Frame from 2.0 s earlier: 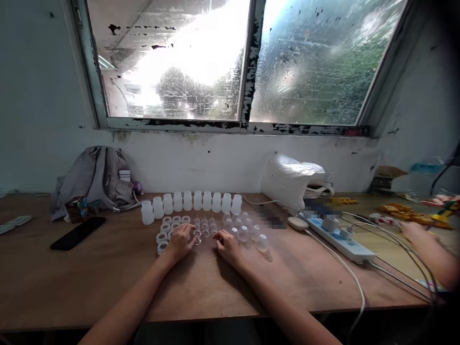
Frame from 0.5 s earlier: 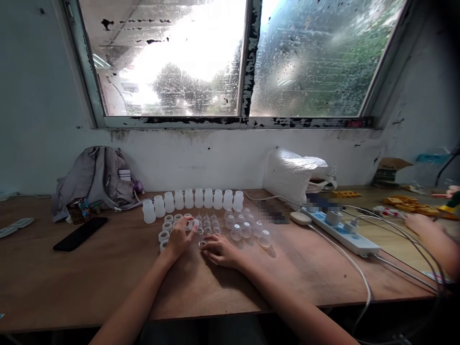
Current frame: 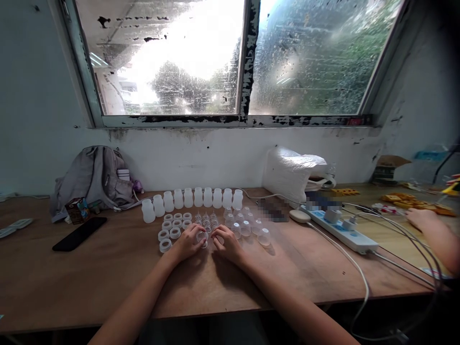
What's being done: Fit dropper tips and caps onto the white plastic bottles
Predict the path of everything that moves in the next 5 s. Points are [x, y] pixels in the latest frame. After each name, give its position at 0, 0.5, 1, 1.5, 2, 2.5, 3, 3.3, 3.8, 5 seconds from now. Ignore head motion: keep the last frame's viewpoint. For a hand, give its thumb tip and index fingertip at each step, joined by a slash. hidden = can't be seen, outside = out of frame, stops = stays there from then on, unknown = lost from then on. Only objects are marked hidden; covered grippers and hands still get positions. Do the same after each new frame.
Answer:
white screw ring: [201, 235] [202, 240] [202, 241] [203, 243] [208, 242] [213, 237] [211, 241] [212, 241] [212, 237] [204, 234]
clear dropper tip: [203, 243] [202, 239] [202, 240] [203, 240] [208, 239] [212, 236] [211, 239] [211, 240] [211, 236] hidden
left hand: [204, 239]/[207, 233] [206, 245]/[207, 234] [207, 246]/[207, 236] [204, 236]/[204, 238] [207, 233]/[208, 236] [211, 243]/[215, 235] [208, 251]/[215, 239] [210, 251]/[216, 240] [210, 243]/[214, 235] [203, 230]/[202, 239]

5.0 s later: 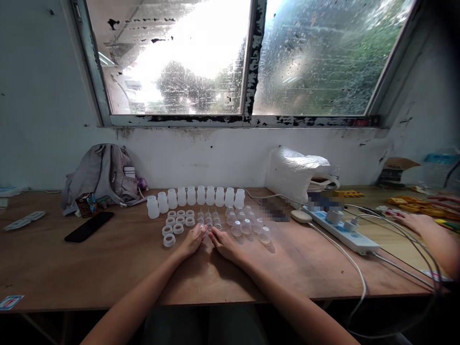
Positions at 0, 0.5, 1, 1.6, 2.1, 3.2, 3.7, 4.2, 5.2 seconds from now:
white screw ring: [206, 230] [204, 233] [205, 231] [204, 233] [204, 233] [204, 233] [203, 236] [127, 197] [206, 228]
clear dropper tip: hidden hidden [205, 229] [204, 232] [204, 232] [204, 233] [203, 235] [127, 195] [206, 226]
left hand: [205, 226]/[204, 234] [205, 232]/[203, 234] [207, 234]/[206, 227] [206, 240]/[207, 229] [206, 240]/[207, 229] [206, 240]/[207, 229] [207, 241]/[208, 229] [134, 197]/[128, 192] [208, 234]/[208, 219]

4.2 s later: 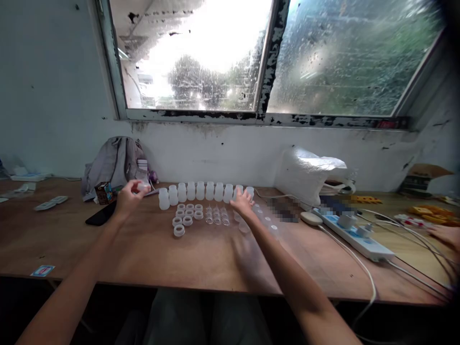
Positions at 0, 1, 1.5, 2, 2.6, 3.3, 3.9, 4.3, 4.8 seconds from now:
white plastic bottle: [164, 199] [164, 199] [164, 199] [186, 207] [216, 216] stops
white screw ring: [144, 187] [215, 222] [219, 217] [220, 216] [231, 210] [226, 213] [227, 215] stops
clear dropper tip: [144, 185] [215, 220] [219, 213] [220, 212] [235, 208] [231, 213] hidden hidden hidden
left hand: [150, 187]/[144, 182] [217, 227]/[218, 213] [192, 199]/[182, 187] unknown
right hand: [227, 200]/[227, 194] [219, 220]/[218, 217] [222, 219]/[222, 213] [224, 217]/[223, 214] [237, 210]/[237, 204] [232, 211]/[230, 211] [234, 209]/[232, 218] [233, 210]/[231, 213] [231, 211]/[234, 219]

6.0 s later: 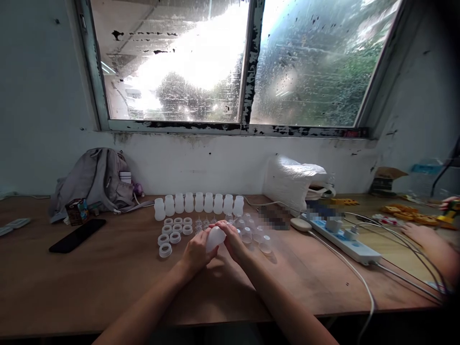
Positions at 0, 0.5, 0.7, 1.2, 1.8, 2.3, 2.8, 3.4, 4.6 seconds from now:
white plastic bottle: [214, 240] [214, 240] [211, 238] [202, 231] [200, 228] [202, 231] [203, 233] [208, 243] [185, 218]
white screw ring: hidden hidden hidden [210, 223] [209, 223] [215, 228] [215, 230] [220, 242] [194, 214]
clear dropper tip: hidden hidden hidden [215, 219] [214, 220] [220, 227] hidden hidden hidden
clear plastic cap: hidden hidden hidden [235, 237] [225, 212] [223, 227] [223, 229] [227, 242] [199, 212]
left hand: [219, 248]/[216, 232] [219, 249]/[218, 231] [215, 246]/[212, 227] [206, 239]/[202, 226] [202, 236]/[200, 221] [202, 238]/[202, 224] [205, 241]/[205, 226] [209, 251]/[213, 233] [189, 224]/[183, 213]
right hand: [220, 224]/[218, 226] [219, 225]/[218, 225] [216, 224]/[215, 223] [235, 233]/[236, 230] [231, 213]/[232, 211] [224, 221]/[224, 220] [230, 217]/[223, 224] [228, 219]/[223, 234] [235, 215]/[230, 223]

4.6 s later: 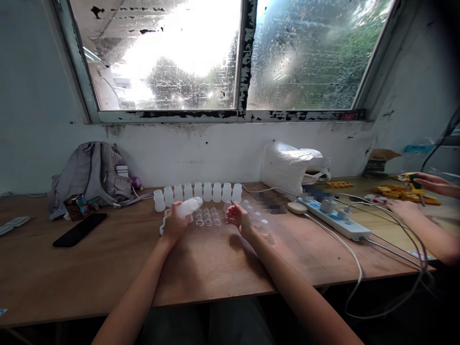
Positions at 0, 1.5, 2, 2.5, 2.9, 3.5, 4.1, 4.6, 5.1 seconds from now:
white plastic bottle: [185, 208] hidden [147, 203] [149, 207] stops
white screw ring: [194, 203] hidden [146, 196] stops
clear plastic cap: [198, 201] hidden [146, 192] stops
white screw ring: [176, 226] [176, 226] [176, 226] [177, 221] [194, 220] [207, 228] [207, 235] [213, 224] [217, 222]
clear dropper tip: [217, 221] [217, 221] [217, 221] [216, 221] [209, 231] [208, 230] [208, 231] [213, 223] [217, 221]
right hand: [234, 203]/[230, 210] [218, 214]/[218, 223] [221, 221]/[221, 221] [217, 221]/[218, 218] [209, 234]/[210, 228] [220, 224]/[216, 221] [219, 226]/[215, 222] [215, 224]/[215, 222] [219, 221]/[222, 220]

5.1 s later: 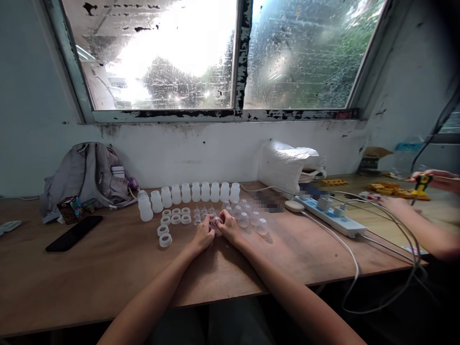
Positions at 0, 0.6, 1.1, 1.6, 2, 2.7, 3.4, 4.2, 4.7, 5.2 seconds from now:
white plastic bottle: [157, 201] [157, 201] [157, 201] [157, 201] [157, 201] [157, 201] [158, 198] [208, 227] [211, 227] [212, 228]
white screw ring: [215, 222] [216, 224] [215, 224] [208, 218] [206, 218] [207, 217] [208, 215] [215, 211] [216, 211] [212, 216]
clear dropper tip: [215, 221] [216, 223] [215, 223] [210, 219] [208, 220] [210, 219] [212, 217] [219, 212] [219, 210] [214, 210]
left hand: [212, 229]/[217, 219] [212, 232]/[217, 222] [212, 229]/[215, 222] [207, 219]/[209, 214] [204, 211]/[208, 218] [197, 206]/[194, 207] [162, 195]/[160, 195] [212, 223]/[208, 208] [218, 235]/[212, 218] [221, 239]/[217, 219]
right hand: [217, 221]/[220, 220] [217, 222]/[219, 222] [216, 223]/[218, 221] [211, 220]/[211, 220] [209, 222]/[211, 228] [213, 221]/[215, 228] [215, 218]/[216, 225] [224, 212]/[222, 217] [225, 209]/[223, 211] [218, 215]/[215, 209]

